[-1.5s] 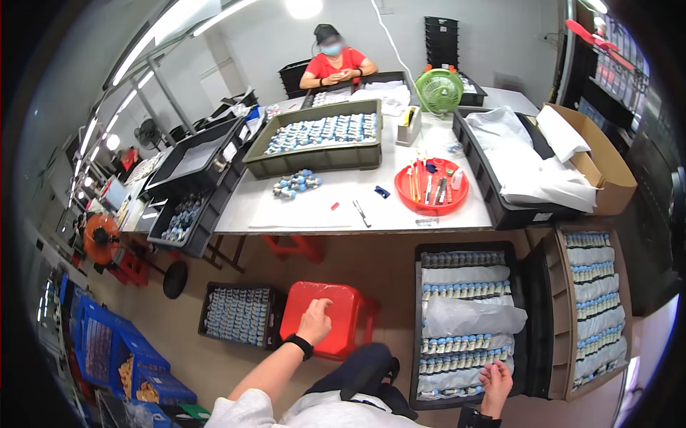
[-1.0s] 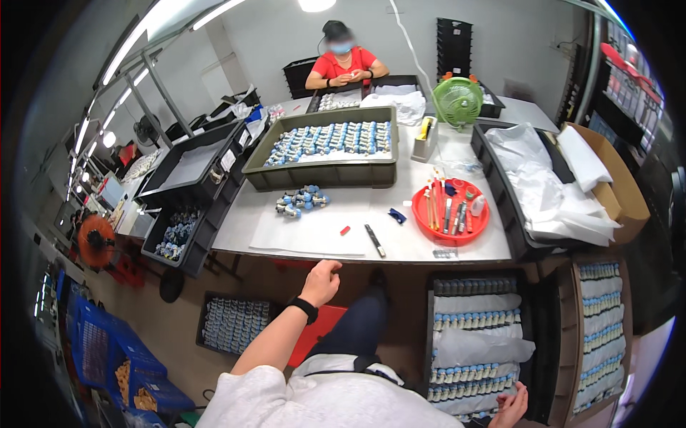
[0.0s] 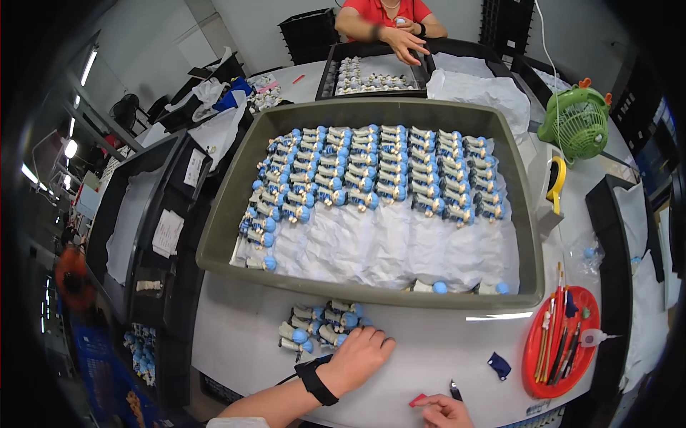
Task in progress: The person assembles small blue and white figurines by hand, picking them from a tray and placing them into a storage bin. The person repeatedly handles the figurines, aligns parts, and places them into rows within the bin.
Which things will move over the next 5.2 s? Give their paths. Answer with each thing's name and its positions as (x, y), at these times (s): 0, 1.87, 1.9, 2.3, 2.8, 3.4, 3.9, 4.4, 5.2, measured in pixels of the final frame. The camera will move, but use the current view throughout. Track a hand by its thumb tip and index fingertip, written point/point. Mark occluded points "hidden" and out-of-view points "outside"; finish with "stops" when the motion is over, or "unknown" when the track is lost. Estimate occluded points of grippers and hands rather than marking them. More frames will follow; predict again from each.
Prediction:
blue-haired figurine: hidden (389, 422) (391, 422) outside outside outside hidden hidden hidden
blue-haired figurine: hidden (314, 361) (314, 361) (314, 361) (314, 361) (314, 361) (314, 358) (313, 356) outside
left hand: (377, 355)/(386, 345) (378, 409)/(392, 400) (379, 409)/(392, 399) outside (381, 412)/(388, 403) (360, 394)/(362, 383) (373, 397)/(379, 392) (333, 356)/(337, 350) (358, 413)/(370, 398)
right hand: (426, 410)/(418, 404) outside/(412, 427) outside/(412, 427) outside outside outside outside outside outside/(387, 416)

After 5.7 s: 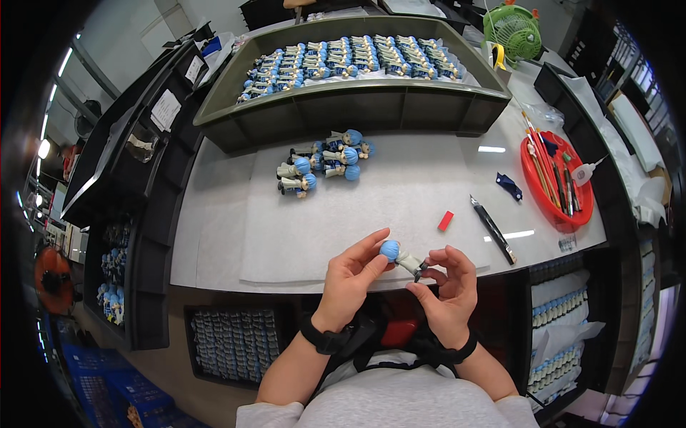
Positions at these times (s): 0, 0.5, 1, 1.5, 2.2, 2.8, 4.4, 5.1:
blue-haired figurine: (403, 259) (409, 266) (573, 316) (575, 352) hidden hidden hidden hidden
blue-haired figurine: (341, 156) (341, 156) hidden hidden hidden (382, 226) (415, 270) (571, 325)
left hand: (386, 256)/(389, 233) (389, 265)/(395, 246) (448, 294)/(458, 281) (422, 278)/(429, 267) (379, 183)/(383, 167) (369, 213)/(371, 195) (404, 279)/(405, 249) (412, 248)/(413, 234)
right hand: (409, 287)/(445, 248) (405, 291)/(433, 254) (560, 319)/(570, 309) (572, 357)/(575, 353) (589, 336)/(592, 338) (508, 273)/(507, 265) (418, 287)/(429, 262) (564, 331)/(572, 326)

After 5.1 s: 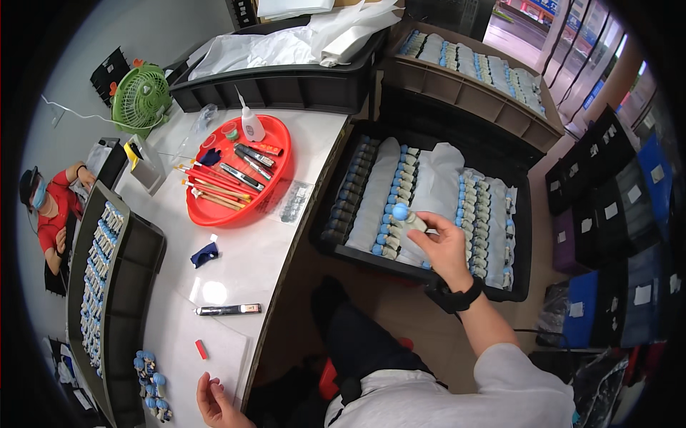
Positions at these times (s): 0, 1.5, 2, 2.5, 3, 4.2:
blue-haired figurine: (408, 218) (476, 176) hidden hidden hidden hidden
white tissue paper sheet: (438, 193) (438, 193) (438, 193) (438, 193) (441, 209) (472, 208)
right hand: (408, 235)/(412, 217) (474, 177)/(478, 172) (483, 178)/(480, 170) (469, 262)/(464, 254) (444, 264)/(438, 250) (459, 237)/(458, 224)

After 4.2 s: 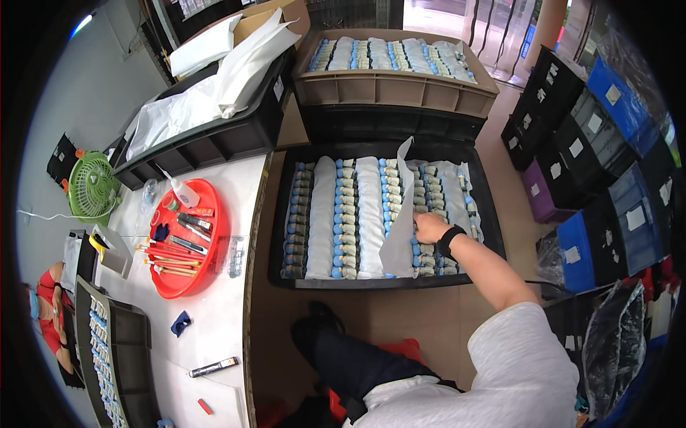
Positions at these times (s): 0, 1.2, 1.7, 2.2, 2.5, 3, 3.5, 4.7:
white tissue paper sheet: (400, 217) (400, 217) (400, 217) (411, 205) (433, 213) (433, 215) (449, 223) (430, 215)
right hand: (420, 233)/(416, 220) (427, 206)/(437, 184) (390, 206)/(394, 179) (427, 211)/(436, 216) (459, 235)/(459, 226) (416, 165)/(415, 159) (424, 158)/(428, 162) (432, 205)/(440, 215)

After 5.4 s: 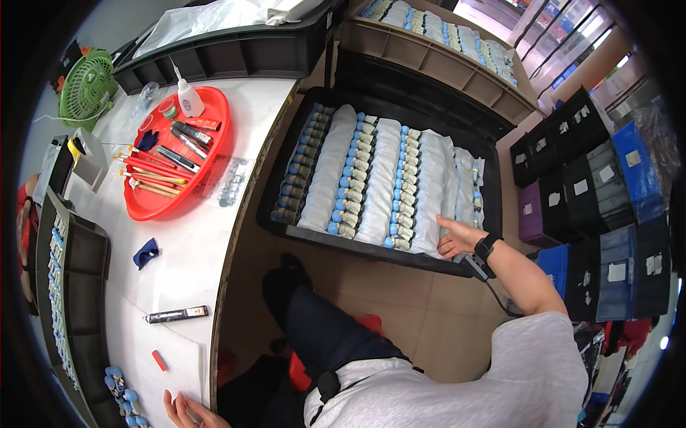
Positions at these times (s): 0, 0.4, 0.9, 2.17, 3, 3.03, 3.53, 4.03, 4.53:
blue-haired figurine: hidden hidden hidden hidden (110, 396) (110, 396) (110, 396) (109, 387) outside
left hand: (184, 400)/(180, 397) (186, 400)/(182, 398) (185, 398)/(181, 395) (186, 400)/(182, 395) outside outside (157, 421)/(120, 406) (115, 378)/(106, 368) (141, 416)/(135, 402)
right hand: (437, 217)/(437, 230) (433, 218)/(437, 226) (448, 156)/(446, 164) (468, 136)/(463, 147) (198, 415)/(189, 411) (194, 421)/(185, 417) (185, 411)/(179, 407) (191, 414)/(184, 411) (168, 410)/(160, 401)

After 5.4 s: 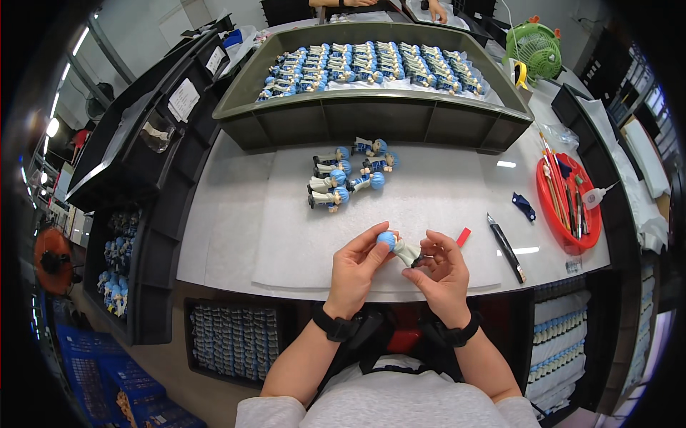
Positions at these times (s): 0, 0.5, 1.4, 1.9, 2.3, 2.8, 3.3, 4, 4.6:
blue-haired figurine: (400, 248) (405, 250) (555, 325) (517, 411) (510, 412) hidden hidden hidden hidden
blue-haired figurine: (367, 182) (367, 182) (367, 182) (367, 182) (367, 182) (367, 182) (367, 182) (400, 211) (403, 250)
left hand: (385, 243)/(387, 223) (387, 239)/(397, 229) (362, 242)/(366, 228) (366, 239)/(370, 226) (362, 239)/(367, 226) (352, 241)/(353, 225) (390, 255)/(400, 242) (407, 214)/(403, 195) (385, 241)/(395, 230)
right hand: (404, 275)/(426, 233) (405, 281)/(428, 236) (552, 331)/(557, 320) (516, 412)/(520, 409) (503, 415)/(509, 411) (512, 409)/(510, 409) (554, 330)/(558, 322) (428, 249)/(426, 221) (402, 279)/(408, 250)

